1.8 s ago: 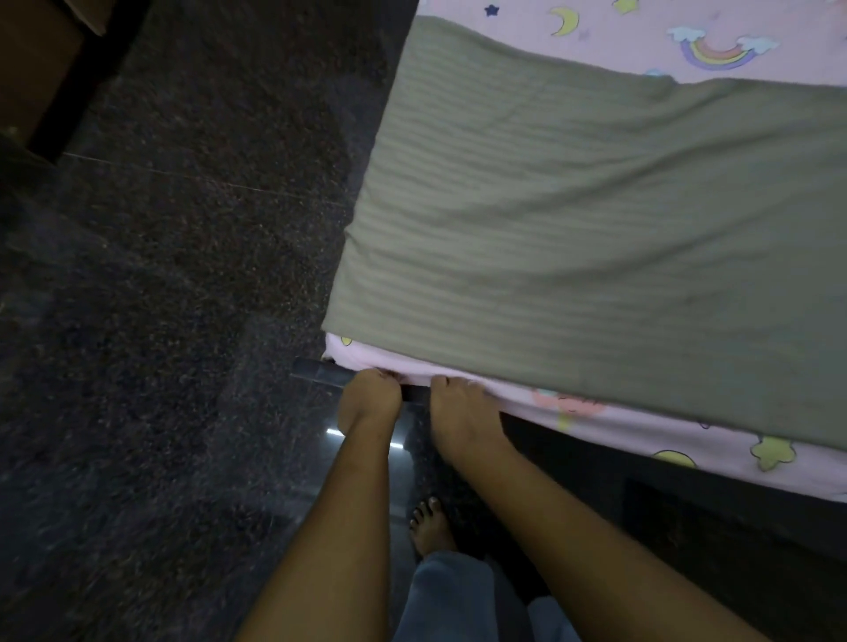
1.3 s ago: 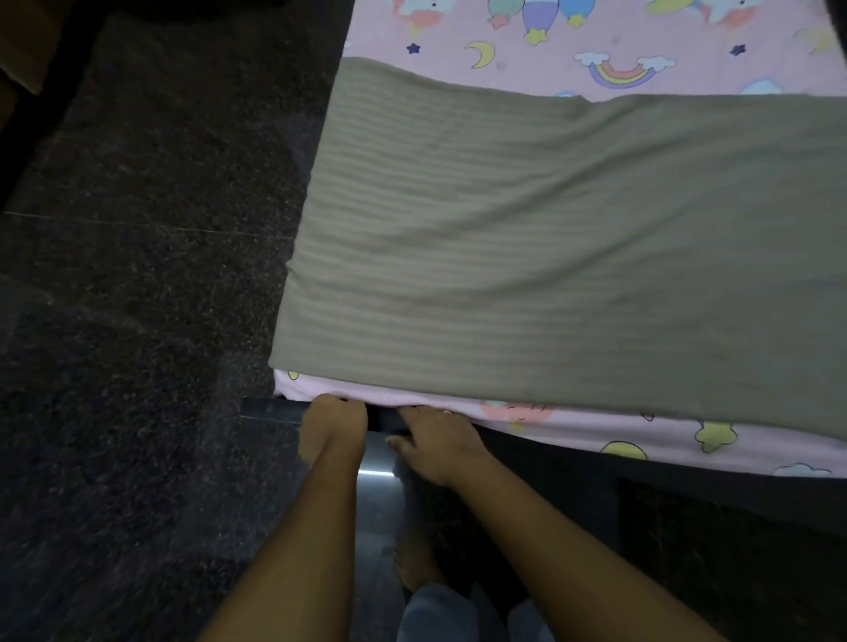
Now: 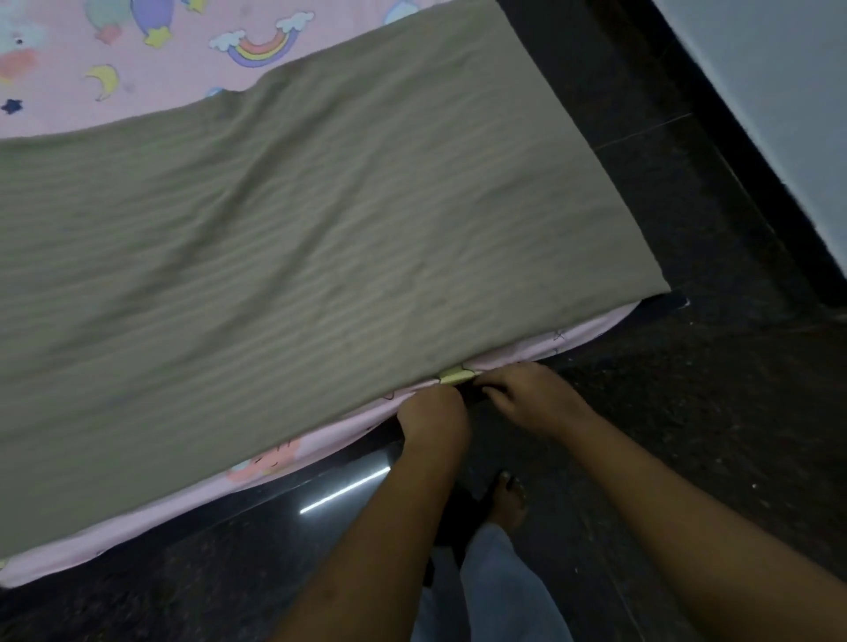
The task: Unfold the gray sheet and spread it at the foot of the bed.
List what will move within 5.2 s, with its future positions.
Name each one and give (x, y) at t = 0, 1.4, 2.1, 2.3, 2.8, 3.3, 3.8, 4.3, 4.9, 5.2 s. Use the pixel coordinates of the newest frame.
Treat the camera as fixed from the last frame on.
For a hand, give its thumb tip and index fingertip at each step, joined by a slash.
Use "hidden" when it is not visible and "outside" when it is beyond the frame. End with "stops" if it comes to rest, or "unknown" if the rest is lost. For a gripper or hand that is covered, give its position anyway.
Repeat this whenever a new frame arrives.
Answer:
gray striped sheet: (304, 252) (304, 252) (304, 252) (304, 252) (304, 252) (304, 252) (304, 252) (304, 252) (245, 263) (239, 261)
left hand: (446, 402)/(444, 395) (377, 496)/(372, 438) (302, 515)/(298, 481) (298, 470)/(297, 462) (107, 441)/(107, 457) outside outside (9, 172)/outside outside outside
right hand: (492, 390)/(475, 382) (412, 432)/(399, 412) (318, 496)/(315, 474) (307, 462)/(306, 444) (160, 429)/(169, 430) (88, 338)/(80, 293) (70, 272)/(62, 222) (37, 226)/(48, 179) outside outside/(12, 160)

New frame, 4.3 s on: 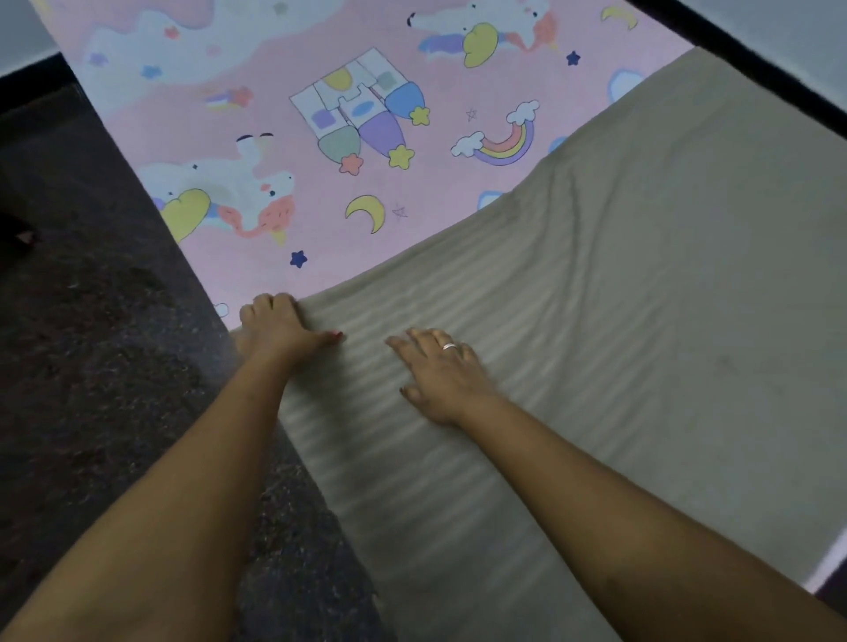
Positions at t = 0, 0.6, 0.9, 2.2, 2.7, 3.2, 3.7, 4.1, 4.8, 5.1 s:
gray striped sheet: (602, 364) (578, 364) (580, 364) (557, 341) stops
left hand: (338, 330)/(291, 303) (258, 316)/(240, 323) (245, 331)/(239, 300) (207, 329)/(209, 308) (329, 338)/(323, 315) (374, 399)/(351, 373) (476, 524)/(431, 481) (571, 576)/(533, 522) (616, 503)/(587, 456) (667, 483)/(620, 435)
right hand: (399, 382)/(391, 329) (322, 370)/(321, 325) (335, 362)/(341, 317) (212, 395)/(198, 350) (318, 424)/(326, 379) (369, 556)/(356, 506) (523, 631)/(502, 578) (670, 483)/(698, 446) (615, 497)/(598, 453) (817, 395)/(798, 356)

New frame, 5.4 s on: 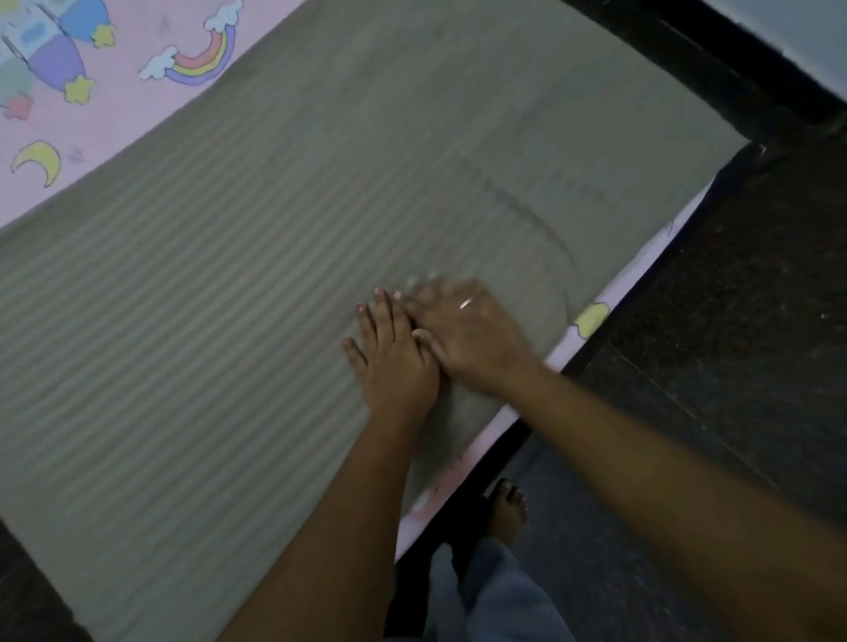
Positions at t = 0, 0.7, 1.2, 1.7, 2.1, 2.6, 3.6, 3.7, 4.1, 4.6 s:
left hand: (417, 330)/(389, 292) (497, 254)/(463, 223) (543, 226)/(511, 192) (530, 220)/(528, 196) (419, 192)/(391, 159) (357, 193)/(332, 163) (276, 145)/(241, 123) (277, 150)/(237, 124) (259, 120)/(221, 102) (284, 82)/(242, 76)
right hand: (424, 325)/(422, 288) (538, 229)/(522, 203) (558, 236)/(540, 210) (529, 202)/(516, 174) (655, 61)/(688, 46) (542, 80)/(546, 49) (373, 10)/outside (261, 108)/(247, 85) (315, 36)/(299, 10) outside

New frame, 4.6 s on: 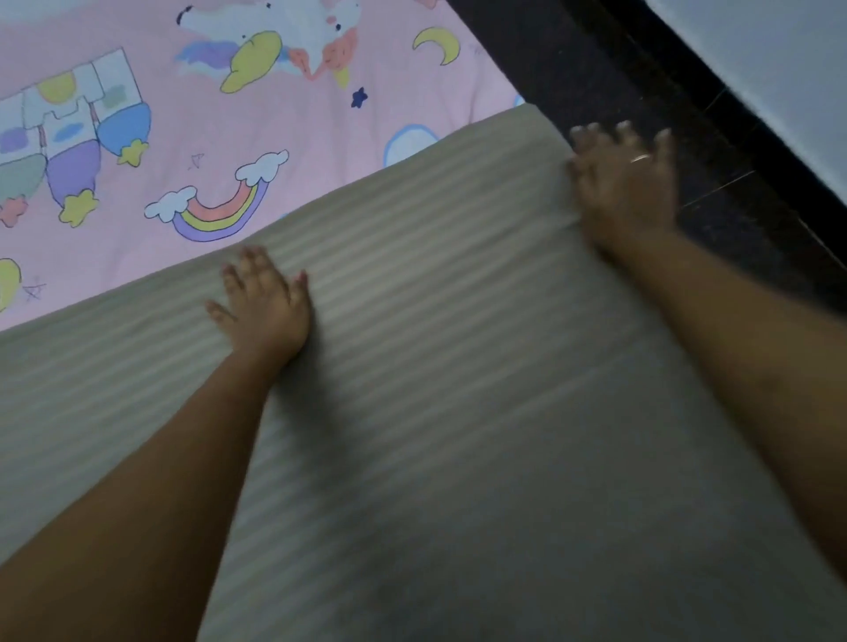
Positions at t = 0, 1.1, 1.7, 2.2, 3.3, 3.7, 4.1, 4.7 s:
gray striped sheet: (377, 443) (342, 457) (318, 494) stops
left hand: (294, 270)/(253, 246) (743, 538)/(711, 451) (453, 581)/(458, 511) outside outside outside outside outside
right hand: (575, 158)/(582, 135) outside (825, 506)/outside outside outside outside outside outside

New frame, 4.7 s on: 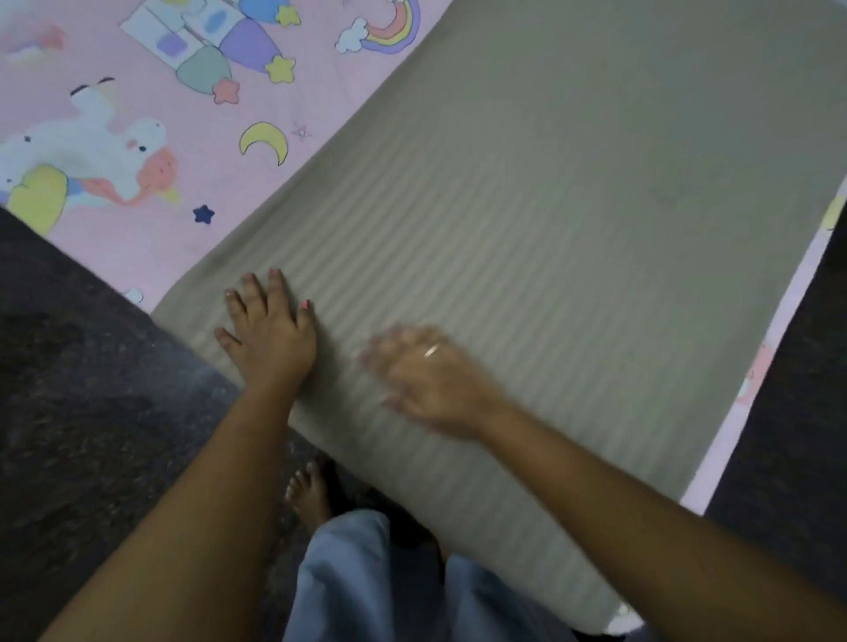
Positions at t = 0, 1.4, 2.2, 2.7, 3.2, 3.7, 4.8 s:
left hand: (303, 300)/(269, 270) (49, 123)/(16, 90) (63, 7)/outside outside outside outside outside
right hand: (386, 392)/(373, 355) (284, 76)/(311, 46) outside (12, 44)/(34, 38) outside outside (18, 41)/(61, 41)

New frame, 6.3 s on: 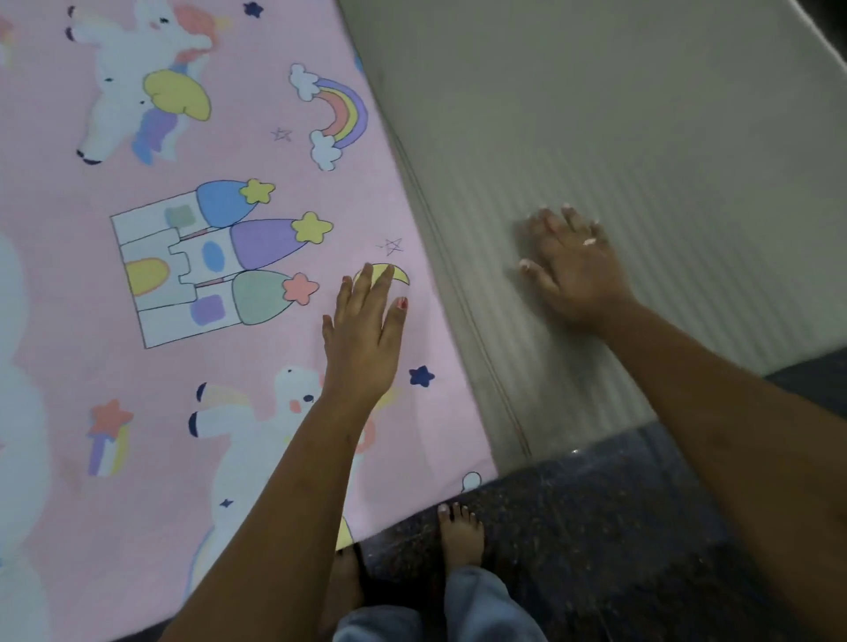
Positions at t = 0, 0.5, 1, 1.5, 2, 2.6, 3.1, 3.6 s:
gray striped sheet: (622, 185) (622, 185) (622, 185) (622, 185) (622, 185) (703, 159) (718, 159) (690, 158)
left hand: (395, 296)/(389, 264) (509, 322)/(501, 289) (572, 371)/(529, 331) (651, 340)/(623, 302) (771, 300)/(722, 263) outside outside (811, 363)/(794, 270)
right hand: (522, 265)/(531, 228) (467, 466)/(451, 440) (569, 366)/(560, 329) (820, 286)/(824, 259) outside outside outside (833, 266)/(824, 235)

